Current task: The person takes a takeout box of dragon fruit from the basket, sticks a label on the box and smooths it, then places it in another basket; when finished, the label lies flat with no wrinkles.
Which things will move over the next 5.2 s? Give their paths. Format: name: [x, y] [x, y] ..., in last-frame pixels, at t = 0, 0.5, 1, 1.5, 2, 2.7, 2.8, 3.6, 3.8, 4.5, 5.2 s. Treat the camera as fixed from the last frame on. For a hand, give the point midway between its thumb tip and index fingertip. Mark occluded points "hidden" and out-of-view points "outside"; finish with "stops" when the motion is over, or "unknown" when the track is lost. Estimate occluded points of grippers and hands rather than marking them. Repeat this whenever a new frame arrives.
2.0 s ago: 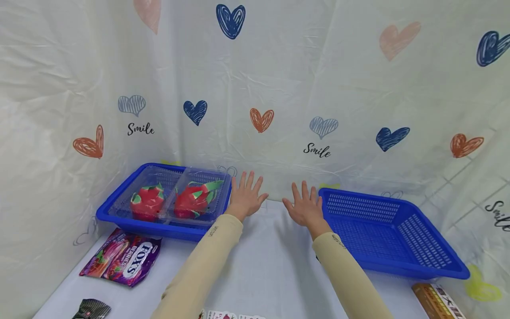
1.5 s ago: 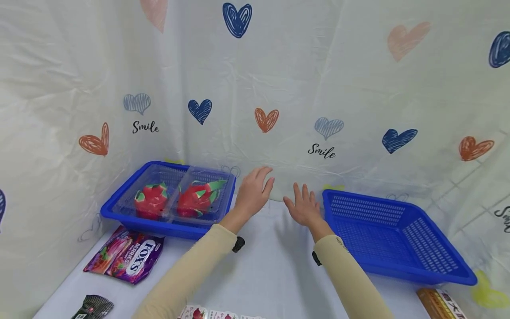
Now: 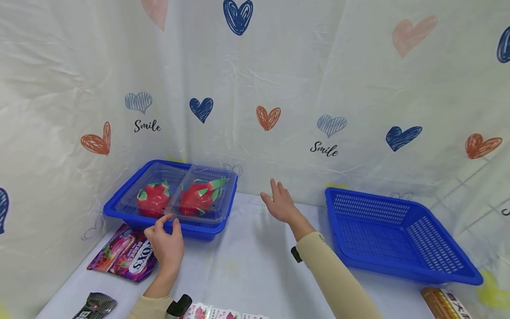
right hand: [275, 186] [263, 186] [243, 186] [233, 189] [228, 192] unknown

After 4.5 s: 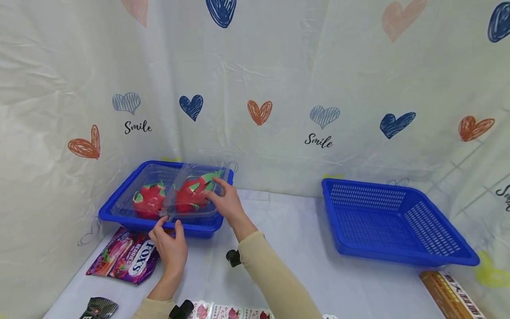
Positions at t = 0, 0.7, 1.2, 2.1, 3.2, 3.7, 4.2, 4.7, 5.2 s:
clear plastic box with dragon fruit: [197, 191] [196, 190] [194, 188] [211, 178] [241, 180] [258, 193] [269, 205] [274, 220] [278, 227]
right hand: [215, 184] [218, 186] [211, 181] [241, 172] [274, 174] [291, 188] [302, 200] [306, 215] [310, 223]

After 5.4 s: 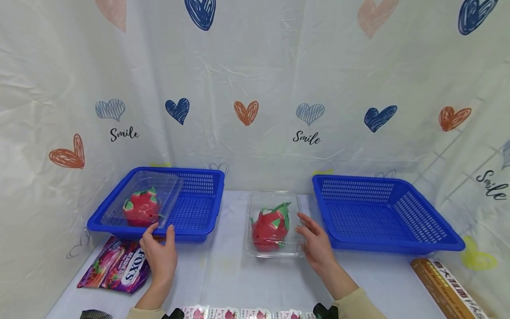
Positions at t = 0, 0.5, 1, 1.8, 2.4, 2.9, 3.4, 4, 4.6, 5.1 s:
left hand: [169, 226] [169, 226] [169, 226] [168, 226] [216, 235] [288, 295] [311, 316] outside stops
right hand: [305, 222] [305, 222] [301, 222] [304, 224] [313, 235] [325, 263] [333, 292] [341, 311] [339, 314] [336, 317]

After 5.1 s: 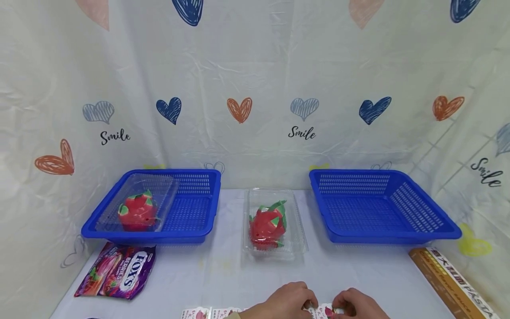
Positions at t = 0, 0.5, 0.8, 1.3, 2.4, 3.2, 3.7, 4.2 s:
white dragon fruit sticker label: [326, 312] [324, 312] [323, 312] [322, 314] [326, 316] [331, 307] [325, 283] [311, 276]
left hand: [321, 315] [322, 315] [322, 314] [323, 316] [323, 317] [318, 311] [315, 266] [313, 271]
right hand: [338, 311] [336, 310] [336, 311] [338, 314] [345, 313] [342, 297] [335, 271] [320, 262]

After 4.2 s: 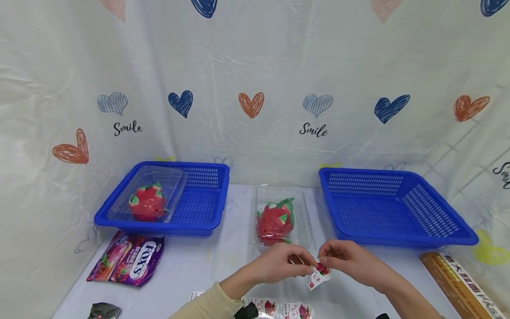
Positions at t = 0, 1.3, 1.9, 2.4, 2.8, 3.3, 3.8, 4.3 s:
white dragon fruit sticker label: [320, 276] [301, 227] [302, 214] [291, 211] [285, 211] stops
left hand: [321, 270] [303, 226] [297, 218] [288, 207] [283, 206] [285, 207] [285, 209] [286, 211]
right hand: [329, 262] [317, 227] [317, 214] [303, 209] [297, 207] stops

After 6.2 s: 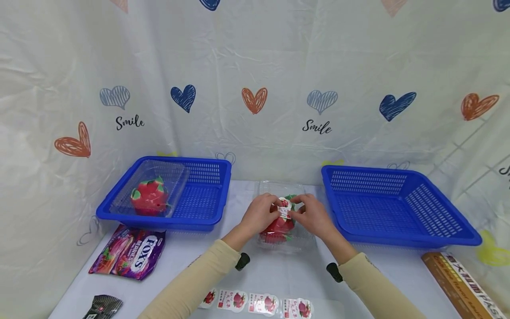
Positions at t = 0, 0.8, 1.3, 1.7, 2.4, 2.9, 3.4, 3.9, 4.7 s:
left hand: [288, 211] [290, 212] [286, 211] [287, 206] [288, 202] [288, 202] [287, 202] [276, 200] [276, 210]
right hand: [298, 209] [297, 209] [297, 210] [295, 208] [296, 205] [296, 205] [297, 205] [307, 208] [343, 241]

